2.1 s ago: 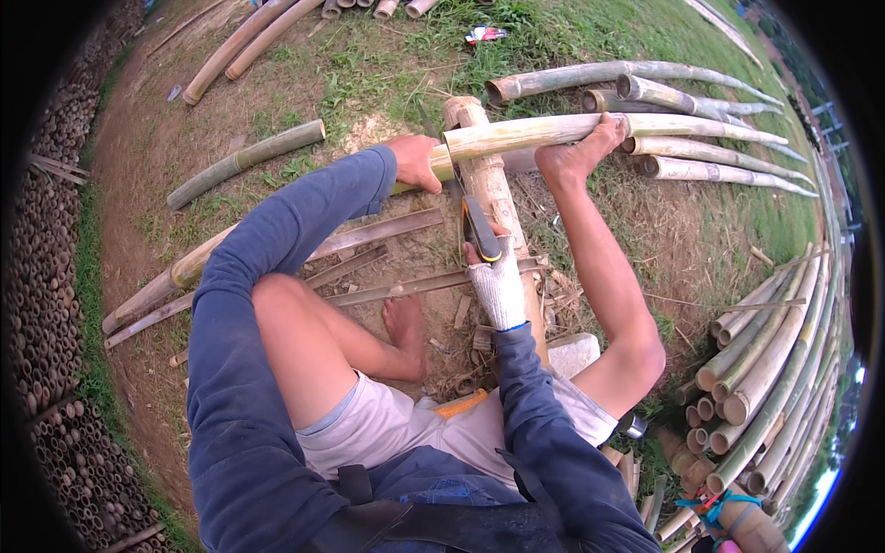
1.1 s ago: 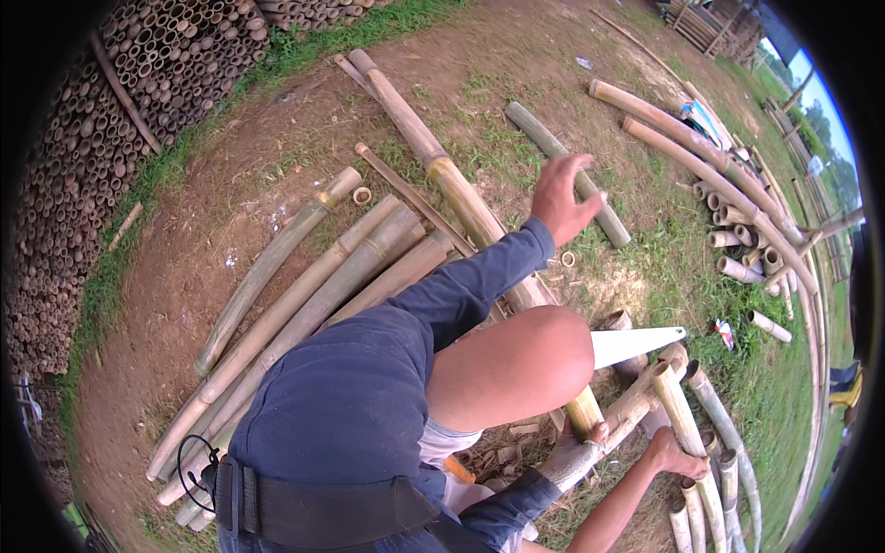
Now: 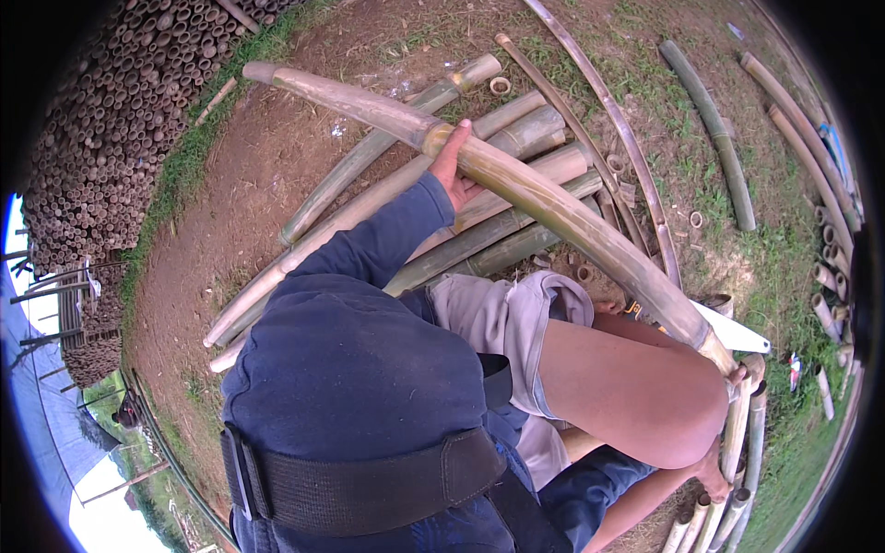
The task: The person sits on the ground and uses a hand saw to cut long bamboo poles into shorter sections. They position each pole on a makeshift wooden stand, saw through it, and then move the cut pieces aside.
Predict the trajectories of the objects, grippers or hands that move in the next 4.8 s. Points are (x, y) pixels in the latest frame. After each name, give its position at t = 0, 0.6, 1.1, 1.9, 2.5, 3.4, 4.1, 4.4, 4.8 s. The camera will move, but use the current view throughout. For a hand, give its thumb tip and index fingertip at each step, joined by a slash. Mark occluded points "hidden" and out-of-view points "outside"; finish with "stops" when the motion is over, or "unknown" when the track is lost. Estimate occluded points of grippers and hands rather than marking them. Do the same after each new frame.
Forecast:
hand saw with yellow and black handle: (722, 329) (722, 329) (722, 329) (714, 360) (714, 317) (627, 513) (606, 519) (603, 525) (607, 516)
thick green-brown bamboo section: (512, 181) (468, 254) (470, 249) hidden hidden hidden hidden hidden hidden
long pale bamboo pole: (729, 456) (729, 456) (729, 456) (729, 456) (729, 456) (716, 501) (712, 474) (708, 454) (709, 441)
left hand: (465, 123)/(477, 147) (325, 286)/(344, 301) (363, 283)/(361, 301) (708, 309)/(721, 293) (695, 278)/(690, 266) (715, 409)/(749, 408) (691, 345)/(712, 329) (661, 263)/(683, 255) (665, 225)/(709, 211)
right hand: (722, 378)/(731, 379) (612, 186)/(622, 184) (619, 282)/(623, 276) (623, 413)/(635, 409) (637, 391)/(650, 392) (623, 515)/(623, 508) (619, 531)/(615, 531) (635, 500)/(635, 506) (636, 494)/(641, 503)

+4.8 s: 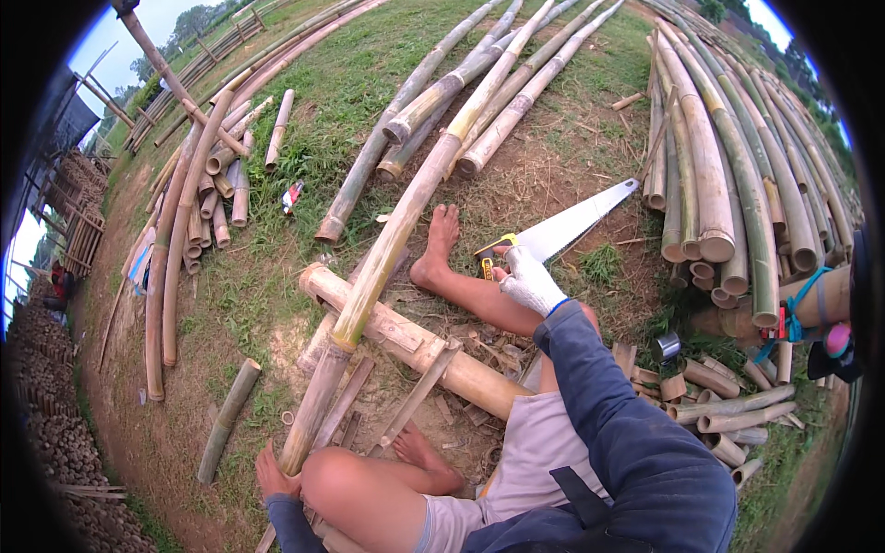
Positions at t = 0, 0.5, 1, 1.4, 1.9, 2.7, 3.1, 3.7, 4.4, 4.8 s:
long pale bamboo pole: (408, 214) (408, 218) (361, 281) (332, 330) (324, 343) stops
long split bamboo strip: (339, 411) (339, 411) (339, 411) (339, 411) (277, 524) outside (261, 524) (245, 446) (272, 441) (307, 438)
left hand: (308, 463)/(269, 439) (362, 361)/(333, 328) (271, 512)/(235, 496) (295, 442)/(268, 425) (351, 438)/(324, 428) (327, 482)/(307, 482) (307, 469)/(282, 465) (292, 454)/(271, 452) (314, 456)/(290, 453) (330, 481)/(312, 481)
right hand: (495, 273)/(498, 251) (480, 287)/(480, 264) (485, 295)/(482, 271) (488, 279)/(481, 263) (422, 314)/(414, 294) (415, 365)/(388, 366) (385, 362)/(343, 339) (349, 340)/(314, 338) (375, 338)/(346, 332) (399, 373)/(381, 354)

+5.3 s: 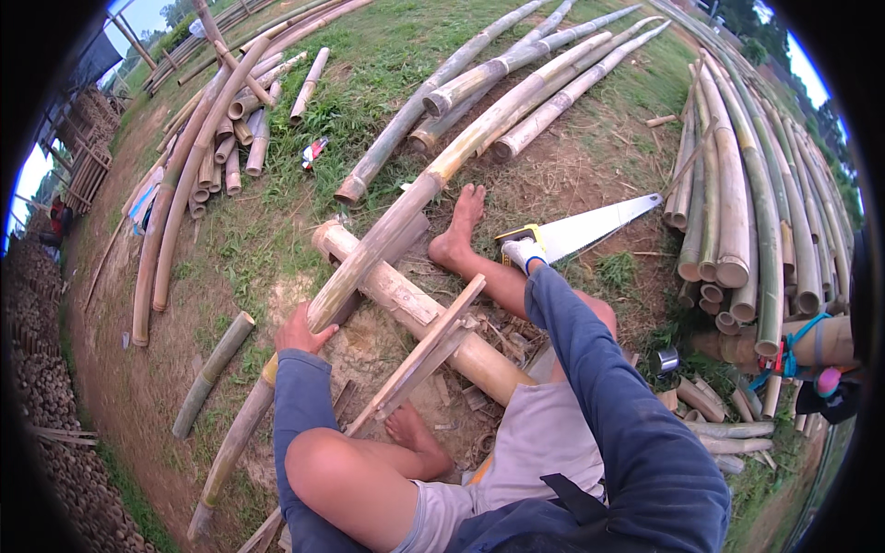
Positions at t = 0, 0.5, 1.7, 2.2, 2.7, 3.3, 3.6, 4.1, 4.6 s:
hand saw with yellow and black handle: (574, 232) (574, 232) (343, 361) (353, 358) (415, 383) (430, 391) (318, 329) (369, 359) (452, 419)
long pale bamboo pole: (380, 238) (376, 253) (373, 290) (369, 300) (364, 318) stops
left hand: (332, 328)/(306, 300) (283, 405)/(263, 381) (346, 346)/(325, 327) (356, 350)/(323, 328) (361, 351)/(328, 336) (351, 352)/(326, 334) stops
right hand: (503, 243)/(519, 241) (491, 244)/(497, 249) (419, 402)/(421, 386) (411, 394)/(411, 364) (470, 442)/(463, 407) (498, 456)/(485, 426) (380, 354)/(366, 323) (429, 399)/(411, 366) (483, 466)/(469, 426)

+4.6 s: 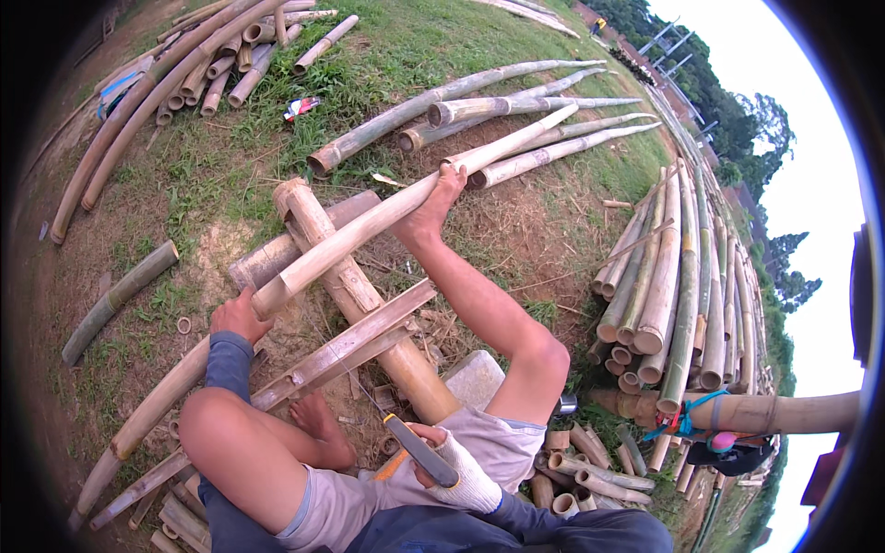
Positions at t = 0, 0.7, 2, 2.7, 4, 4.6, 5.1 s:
hand saw with yellow and black handle: (380, 411) (327, 340) (279, 272) (288, 279) (310, 310) (300, 301) (299, 260)
right hand: (403, 463)/(395, 421) (358, 397)/(352, 354) (315, 328)/(310, 291) (320, 333)/(317, 304) (352, 370)/(348, 336) (337, 354)/(334, 324) (357, 246)/(369, 217)

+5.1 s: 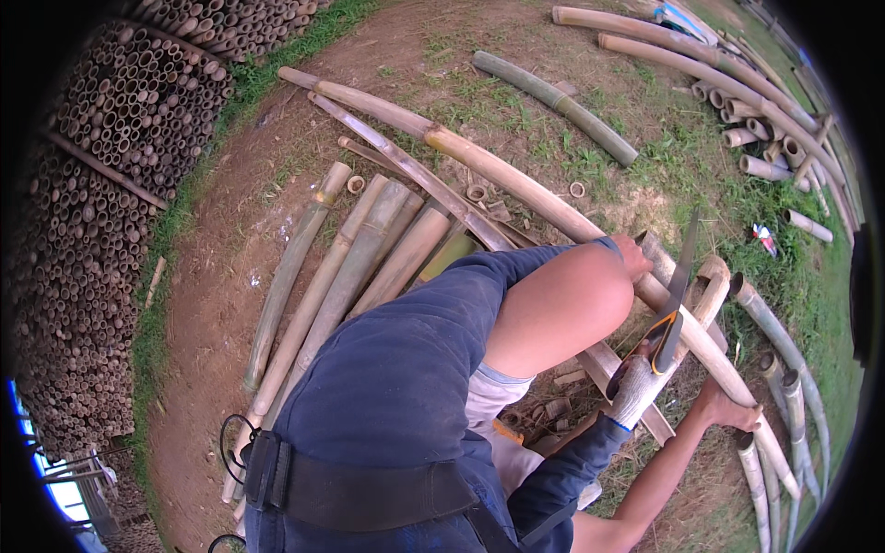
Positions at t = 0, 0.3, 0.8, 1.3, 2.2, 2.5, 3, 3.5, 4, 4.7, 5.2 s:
hand saw with yellow and black handle: (673, 301) (615, 400) (628, 359) (658, 309) (629, 337) (605, 369) (652, 306) (642, 323) (576, 402) (608, 378) (587, 406)
long pale bamboo pole: (650, 288) (651, 291) (655, 293) (666, 301) (689, 317) (688, 315) (689, 320) (689, 319) (690, 317) (683, 312) (683, 312)
left hand: (628, 295)/(637, 269) (627, 298)/(638, 271) (623, 296)/(642, 265) (622, 294)/(632, 262) (630, 307)/(634, 285) stops
right hand: (698, 357)/(717, 358) (743, 373)/(758, 385) (587, 411)/(616, 400) (635, 343)/(662, 334) (603, 377)/(631, 368) (575, 411)/(611, 402) (626, 348)/(651, 339) (617, 361)/(646, 352) (542, 450)/(579, 442) (569, 441)/(602, 431) (549, 464)/(579, 454)

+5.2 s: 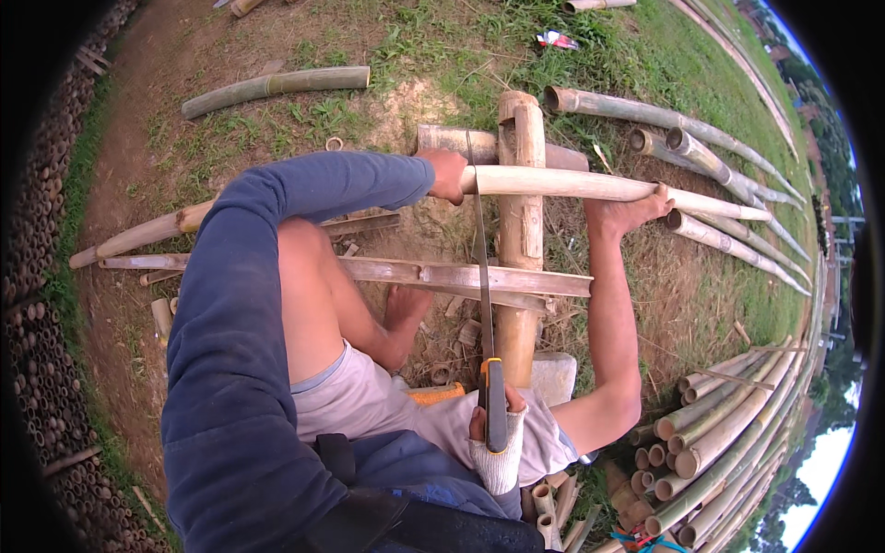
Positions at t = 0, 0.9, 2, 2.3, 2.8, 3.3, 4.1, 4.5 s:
hand saw with yellow and black handle: (487, 318) (646, 272) (636, 381) (621, 396) stops
long pale bamboo pole: (491, 180) (597, 201) (662, 215) (690, 295) (715, 355) (735, 384) (742, 472) (725, 479)
tan bamboo section: hidden (212, 216) (367, 230) stops
left hand: (455, 203)/(451, 181) (427, 212)/(455, 174) (505, 212)/(492, 196) (501, 321)/(487, 296) (472, 408)/(470, 368) (356, 460)/(357, 404) (540, 488)/(541, 452) (592, 500)/(625, 462)
right hand: (485, 406)/(502, 378) (572, 317)/(588, 294) (605, 403)/(629, 399) (603, 297)/(585, 259) (609, 323)/(589, 273) (570, 373)/(533, 307) (694, 435)/(682, 382) (692, 500)/(687, 473)

